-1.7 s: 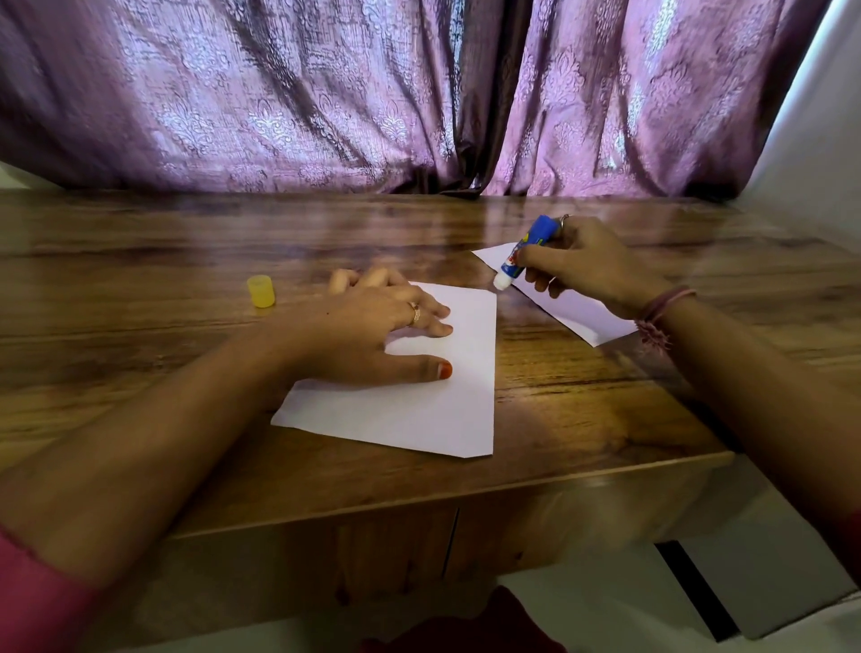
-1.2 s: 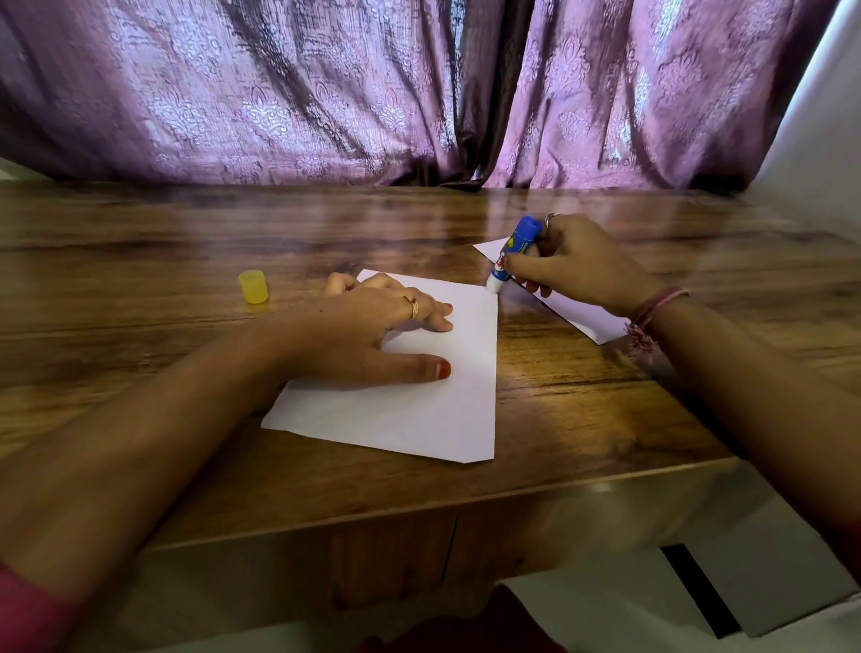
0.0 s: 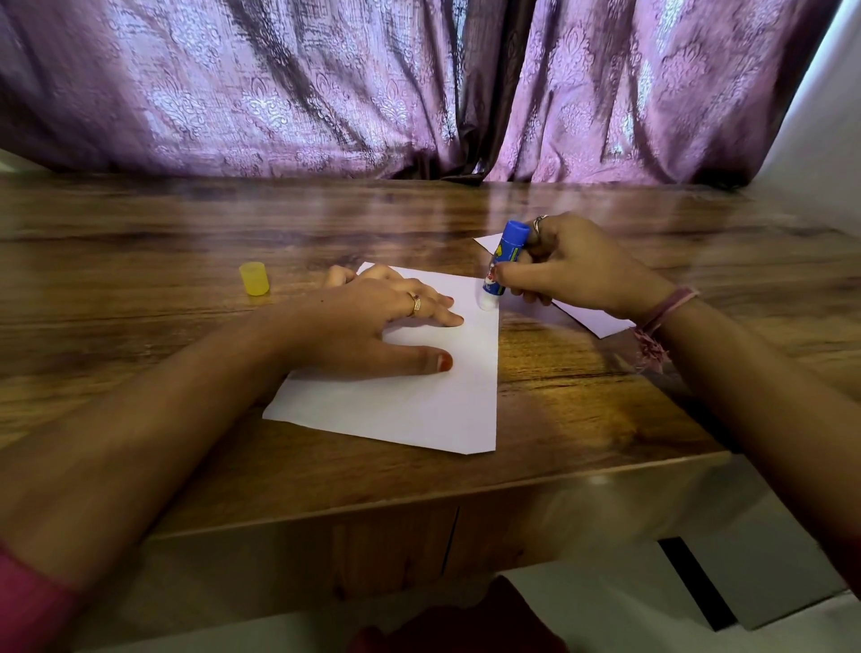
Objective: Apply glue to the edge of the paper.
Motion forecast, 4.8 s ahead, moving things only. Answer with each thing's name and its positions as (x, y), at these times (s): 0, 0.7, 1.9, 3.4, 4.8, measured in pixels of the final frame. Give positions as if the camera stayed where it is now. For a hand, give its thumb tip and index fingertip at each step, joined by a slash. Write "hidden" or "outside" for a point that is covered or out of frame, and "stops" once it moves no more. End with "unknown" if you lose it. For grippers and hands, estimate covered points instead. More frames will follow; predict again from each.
blue glue stick: (503, 263) (506, 267) (501, 313) (499, 372) (599, 293)
white paper sheet with clipped corners: (401, 358) (401, 358) (401, 358) (401, 358) (387, 335)
left hand: (451, 360)/(468, 323) (450, 360)/(467, 322) (446, 360)/(466, 325) (443, 359)/(466, 329) (449, 320)/(401, 270)
right hand: (494, 272)/(511, 281) (493, 278)/(512, 286) (490, 326)/(503, 332) (485, 388)/(501, 387) (589, 302)/(578, 302)

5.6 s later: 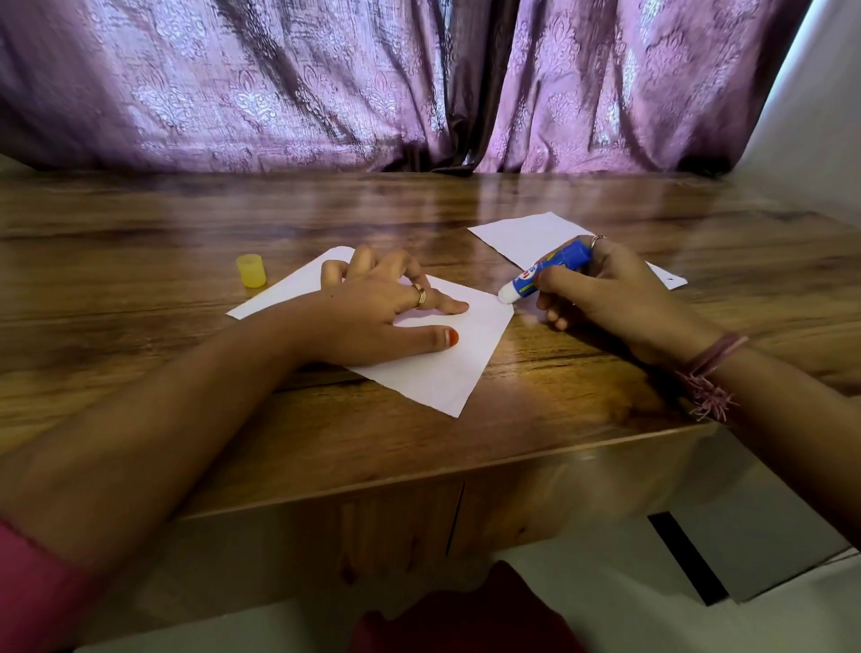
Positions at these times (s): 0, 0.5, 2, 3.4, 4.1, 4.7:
blue glue stick: (546, 271) (547, 277) (527, 318) (501, 364) (517, 333) (535, 302)
right hand: (535, 277)/(534, 279) (536, 280)/(541, 283) (514, 324)/(520, 324) (486, 371)/(495, 358) (505, 336)/(520, 340) (528, 300)/(531, 306)

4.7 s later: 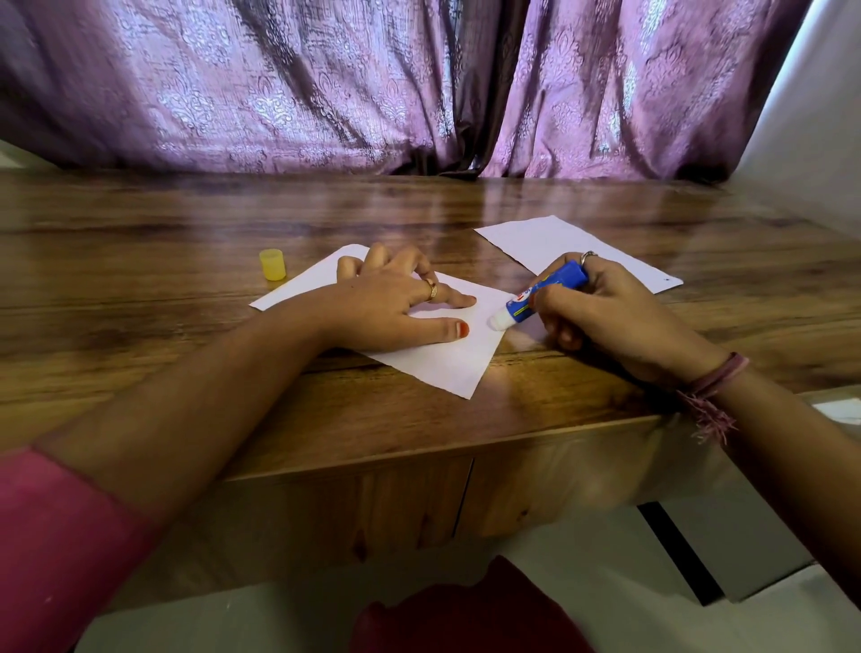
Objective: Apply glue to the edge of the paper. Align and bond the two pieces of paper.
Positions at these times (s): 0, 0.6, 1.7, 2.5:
blue glue stick: (540, 295) (561, 212) (425, 206) (423, 205)
left hand: (472, 324)/(479, 299) (431, 278)/(428, 267) (256, 213)/(242, 232) (262, 215)/(251, 232)
right hand: (532, 295)/(536, 300) (557, 224)/(536, 218) (422, 228)/(432, 226) (571, 221)/(583, 207)

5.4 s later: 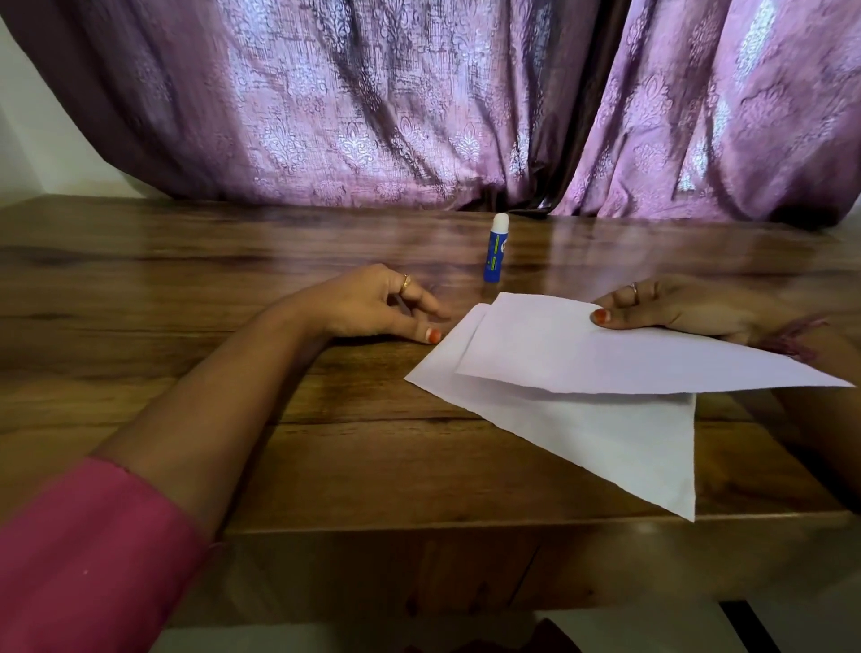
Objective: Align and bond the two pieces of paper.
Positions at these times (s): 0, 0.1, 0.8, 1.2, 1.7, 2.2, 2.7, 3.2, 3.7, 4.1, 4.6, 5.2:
white paper sheet with small corner mark: hidden hidden (612, 350) (582, 351) (574, 360) (572, 361) (573, 363) (569, 367) (566, 370) (567, 371) (565, 374) (575, 388)
left hand: (441, 340)/(454, 320) (433, 348)/(452, 323) (439, 351)/(462, 332) (437, 353)/(455, 336) (436, 346)/(453, 335) (437, 347)/(455, 337) (435, 352)/(453, 337) (438, 357)/(457, 337) (442, 357)/(460, 335) (443, 357)/(461, 334) (442, 360)/(460, 335) (439, 363)/(460, 335)

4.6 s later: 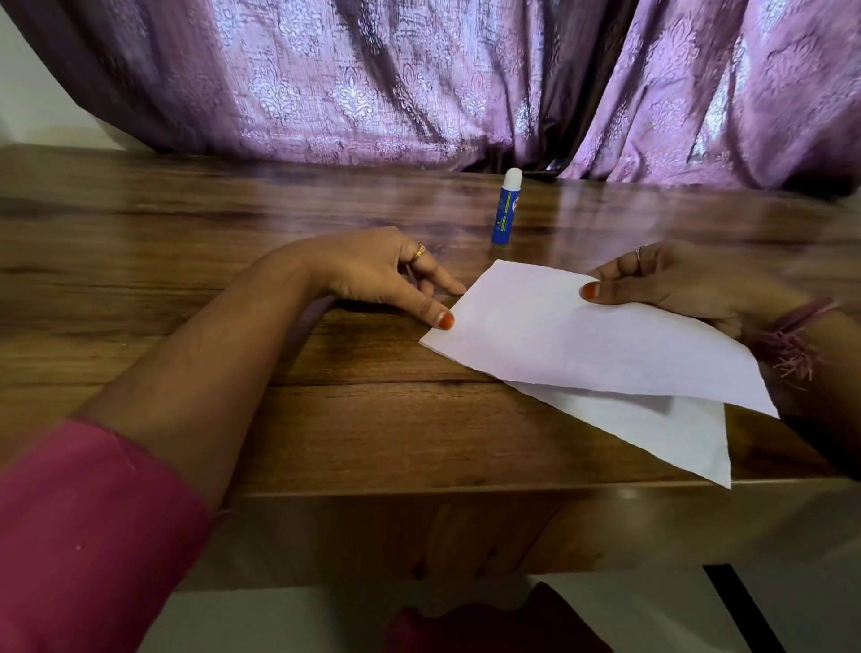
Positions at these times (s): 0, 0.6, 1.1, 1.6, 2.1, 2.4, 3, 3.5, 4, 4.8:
white paper sheet with small corner mark: (588, 334) (596, 350) (584, 354) (583, 356) (584, 357) (584, 356) (583, 357) (584, 356) (585, 357) (597, 348)
left hand: (454, 320)/(471, 296) (450, 324)/(470, 297) (452, 324)/(471, 298) (451, 321)/(473, 296) (450, 324)/(472, 299) (451, 323)/(474, 298) (452, 324)/(471, 300) (443, 330)/(474, 294) (423, 342)/(472, 298) (442, 335)/(459, 321)
right hand: (590, 298)/(577, 300) (588, 289)/(574, 299) (547, 278)/(546, 282) (510, 270)/(514, 269) (506, 271)/(507, 271) (506, 271)/(505, 269) (508, 270)/(491, 267) (517, 272)/(495, 266) (519, 271)/(497, 265) (432, 343)/(472, 322)

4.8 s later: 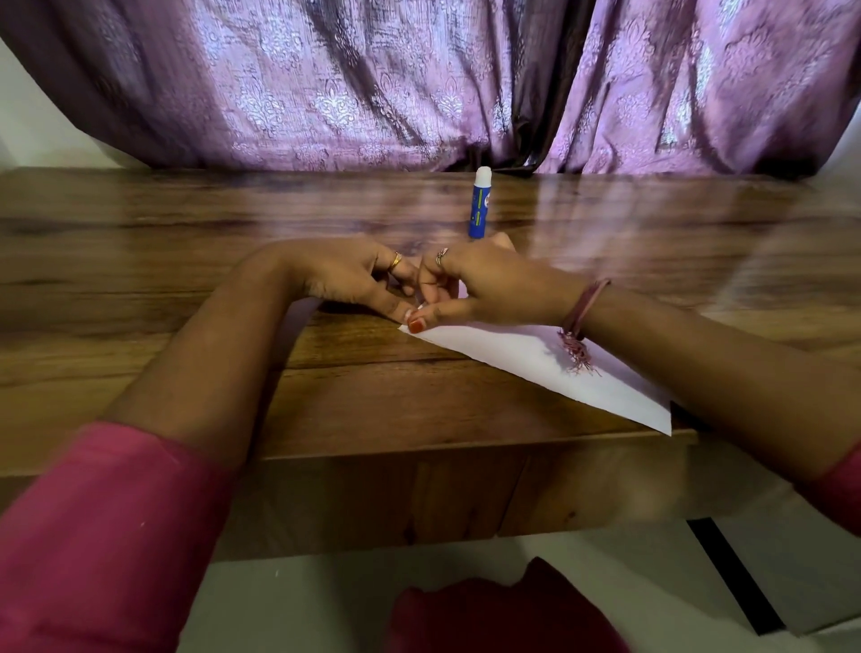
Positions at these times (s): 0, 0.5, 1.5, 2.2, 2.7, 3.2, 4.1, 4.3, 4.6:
white paper sheet with small corner mark: (543, 338) (543, 338) (543, 338) (543, 338) (543, 338) (543, 338) (535, 319) (522, 327) (505, 326)
left hand: (419, 320)/(434, 308) (415, 319)/(444, 292) (410, 323)/(441, 294) (436, 242)/(446, 236) (624, 404)/(627, 369) (622, 408)/(622, 378) (549, 369)/(512, 373) (616, 428)/(577, 390) (639, 443)/(605, 402)
right hand: (410, 328)/(445, 307) (449, 344)/(479, 327) (631, 417)/(652, 396) (602, 369)/(585, 352) (679, 359)/(614, 365) (694, 328)/(634, 332) (687, 371)/(638, 366) (688, 396)/(625, 401) (655, 357)/(598, 360)

